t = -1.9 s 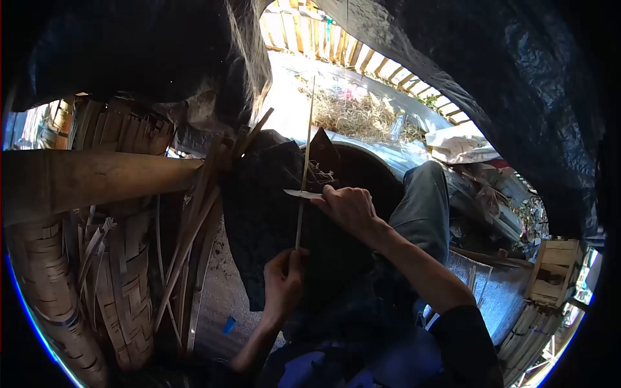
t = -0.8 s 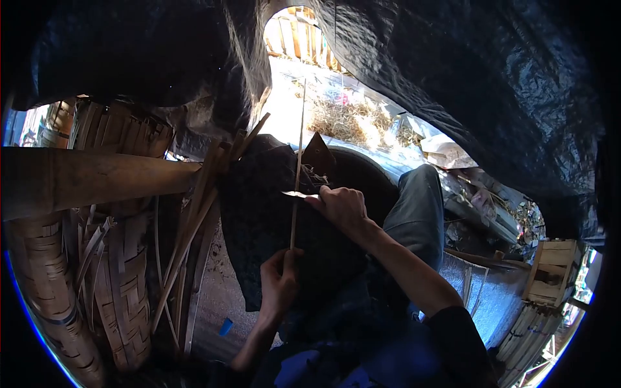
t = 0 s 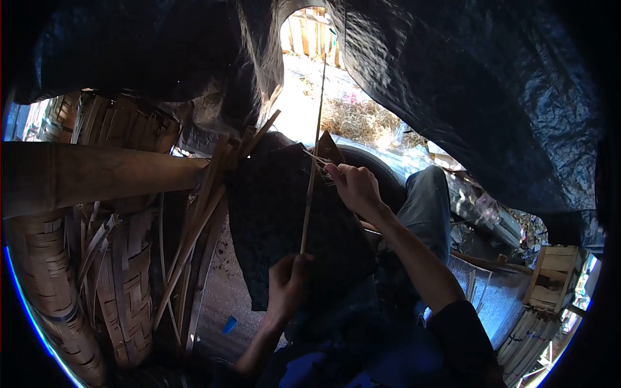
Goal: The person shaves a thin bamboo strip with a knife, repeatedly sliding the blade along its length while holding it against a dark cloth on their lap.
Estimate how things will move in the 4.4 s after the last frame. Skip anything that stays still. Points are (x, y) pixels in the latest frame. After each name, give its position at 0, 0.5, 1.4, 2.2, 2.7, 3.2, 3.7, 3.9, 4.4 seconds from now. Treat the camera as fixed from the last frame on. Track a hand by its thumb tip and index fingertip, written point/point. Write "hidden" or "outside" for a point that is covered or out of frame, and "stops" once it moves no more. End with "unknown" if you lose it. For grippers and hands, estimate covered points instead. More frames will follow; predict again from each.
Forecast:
thin bamboo strip: (311, 182) (307, 191) (310, 202) (308, 191) (347, 209) (310, 192) (310, 188) (317, 192) (316, 185)
knife with blue handle: (326, 164) (328, 180) (332, 156) (325, 220) (357, 188) (328, 221) (331, 214) (337, 186) (332, 216)
left hand: (301, 256)/(311, 260) (296, 273)/(308, 277) (293, 280)/(302, 286) (302, 267)/(305, 265) (326, 289)/(324, 286) (302, 266)/(302, 268) (306, 265)/(305, 267) (312, 268)/(310, 271) (312, 260)/(312, 261)
right hand: (328, 168)/(342, 180) (323, 184)/(341, 183) (317, 156)/(316, 170) (322, 225)/(340, 220) (353, 192)/(369, 197) (326, 226)/(345, 228) (327, 221)/(351, 223) (333, 189)/(354, 196) (331, 218)/(354, 223)

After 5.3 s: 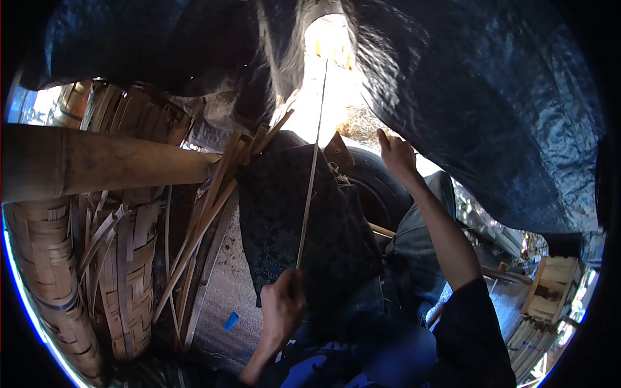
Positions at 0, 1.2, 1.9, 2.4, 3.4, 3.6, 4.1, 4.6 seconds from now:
thin bamboo strip: (310, 194) (312, 210) (306, 228) (313, 228) (314, 218) (312, 218) (317, 219) (319, 214)
knife with blue handle: (382, 134) (359, 168) (338, 189) (344, 199) (327, 232) (326, 229) (344, 214) (333, 239)
left hand: (299, 276)/(301, 276) (299, 278)/(310, 280) (289, 282)/(305, 283) (298, 280)/(311, 281) (301, 271)/(313, 273) (298, 272)/(311, 274) (307, 271)/(315, 271) (312, 277)/(313, 273)
right hand: (376, 131)/(383, 151) (357, 168)/(363, 184) (336, 193)/(353, 201) (346, 190)/(348, 216) (331, 228)/(340, 234) (331, 227)/(342, 236) (343, 219)/(353, 225) (329, 245)/(347, 242)

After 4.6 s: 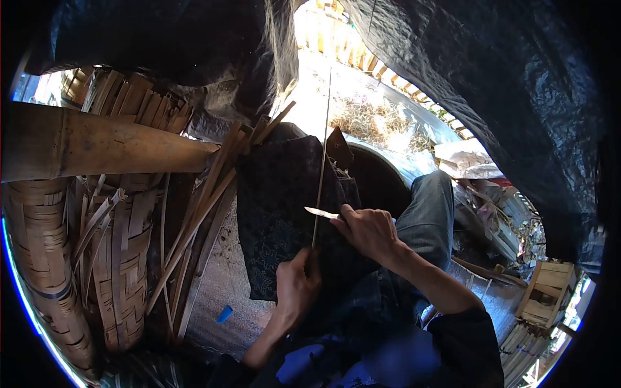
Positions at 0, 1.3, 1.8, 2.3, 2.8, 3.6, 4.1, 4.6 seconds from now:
thin bamboo strip: (320, 189) (344, 177) (309, 176) (315, 191) (322, 174) (320, 184) (322, 171) (331, 168)
knife with blue handle: (335, 216) (370, 158) (321, 210) (355, 141) (331, 154) (338, 163) (332, 208) (355, 152)
left hand: (314, 255)/(315, 252) (325, 254)/(326, 254) (291, 232)/(311, 234) (293, 257)/(312, 257) (307, 229)/(321, 233) (309, 231)/(322, 233) (316, 235)/(314, 234) (325, 232)/(321, 227)
right hand: (331, 222)/(349, 220) (369, 159)/(383, 174) (319, 212)/(338, 214) (355, 145)/(366, 155) (311, 162)/(314, 179) (339, 162)/(352, 167) (328, 210)/(348, 214) (354, 154)/(369, 165)

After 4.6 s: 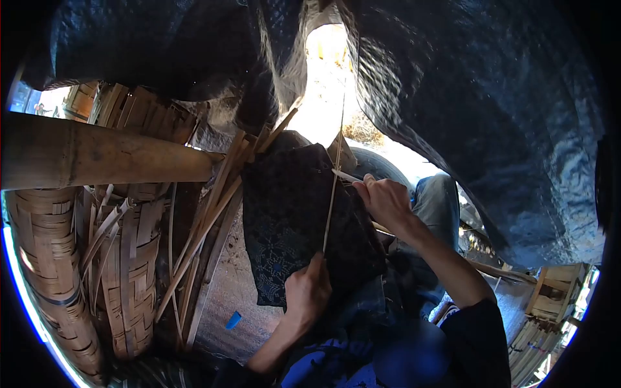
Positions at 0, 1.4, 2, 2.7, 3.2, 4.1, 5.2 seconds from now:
thin bamboo strip: (332, 199) (310, 200) (308, 203) (306, 210) (313, 206) (310, 220) (310, 214)
knife with blue handle: (357, 180) (321, 226) (323, 220) (369, 160) (326, 226) (325, 208) (328, 218)
left hand: (322, 261)/(319, 255) (301, 260)/(299, 255) (303, 264)/(303, 263) (294, 270)/(299, 269) (305, 268)/(302, 262) (303, 290)/(304, 292) (295, 268)/(303, 269)
right hand: (356, 183)/(370, 193) (320, 228)/(339, 234) (318, 222)/(337, 224) (369, 158)/(372, 176) (323, 229)/(341, 233) (320, 211)/(340, 214) (330, 221)/(345, 227)

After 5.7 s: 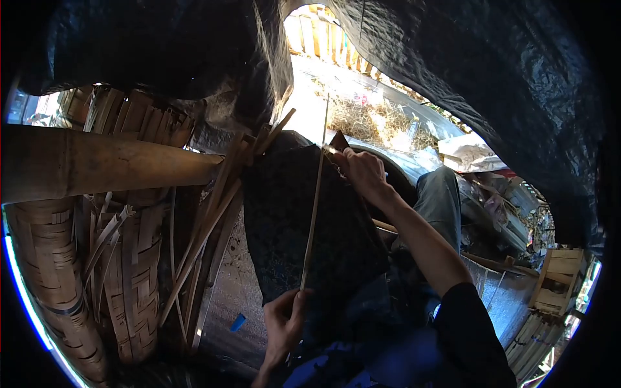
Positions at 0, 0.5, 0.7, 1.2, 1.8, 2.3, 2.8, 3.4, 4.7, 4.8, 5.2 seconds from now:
thin bamboo strip: (312, 224) (311, 196) (314, 192) (302, 203) (303, 214) (308, 212) (316, 203) (317, 208) (319, 194) (321, 189) (317, 194)
knife with blue handle: (342, 155) (372, 148) (361, 178) (323, 214) (321, 191) (349, 137) (335, 223) (334, 205) (326, 150) (328, 154) (336, 211)
left hand: (301, 293)/(309, 293) (301, 255)/(312, 256) (303, 248)/(313, 247) (289, 242)/(304, 243) (296, 258)/(308, 256) (300, 261)/(310, 261) (312, 254)/(310, 251) (317, 260)/(316, 260) (314, 238)/(311, 241) (315, 233)/(313, 242) (312, 230)/(309, 245)
right hand: (337, 155)/(349, 160) (372, 152)/(376, 145) (360, 172)/(363, 176) (322, 217)/(339, 218) (322, 192)/(340, 196) (347, 137)/(356, 149) (332, 226)/(354, 230) (330, 207)/(356, 215) (318, 155)/(320, 170) (319, 156)/(322, 167) (336, 212)/(351, 216)

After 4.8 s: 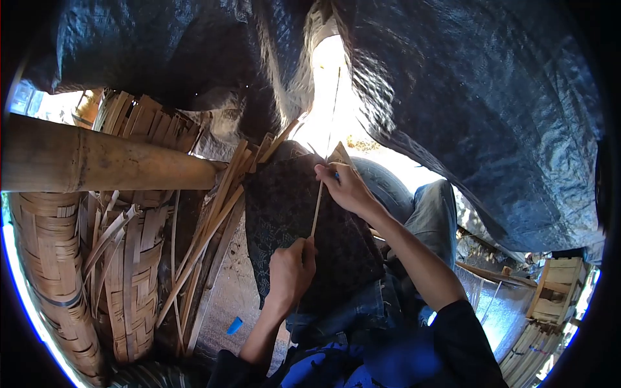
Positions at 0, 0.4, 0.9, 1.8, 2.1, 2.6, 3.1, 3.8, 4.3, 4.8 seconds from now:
thin bamboo strip: (319, 199) (315, 203) (313, 212) (326, 226) (310, 205) (311, 216) (310, 219) (312, 206) (310, 212) (310, 223)
knife with blue handle: (327, 166) (333, 220) (330, 226) (349, 156) (326, 207) (326, 195) (325, 182) (329, 206) (322, 219) (318, 199)
left hand: (312, 239)/(310, 248) (309, 236)/(306, 251) (314, 246)/(305, 261) (320, 270)/(312, 284) (308, 236)/(300, 253) (313, 253)/(306, 268) (311, 262)/(305, 277) (307, 248)/(301, 266) (311, 253)/(305, 267) (311, 267)/(305, 281)
right hand: (318, 167)/(321, 178) (332, 221)/(347, 225) (328, 227)/(348, 229) (347, 155)/(360, 167) (325, 209)/(347, 215) (323, 198)/(343, 204) (324, 185)/(341, 189) (333, 204)/(350, 213) (316, 223)/(339, 226) (318, 198)/(338, 205)

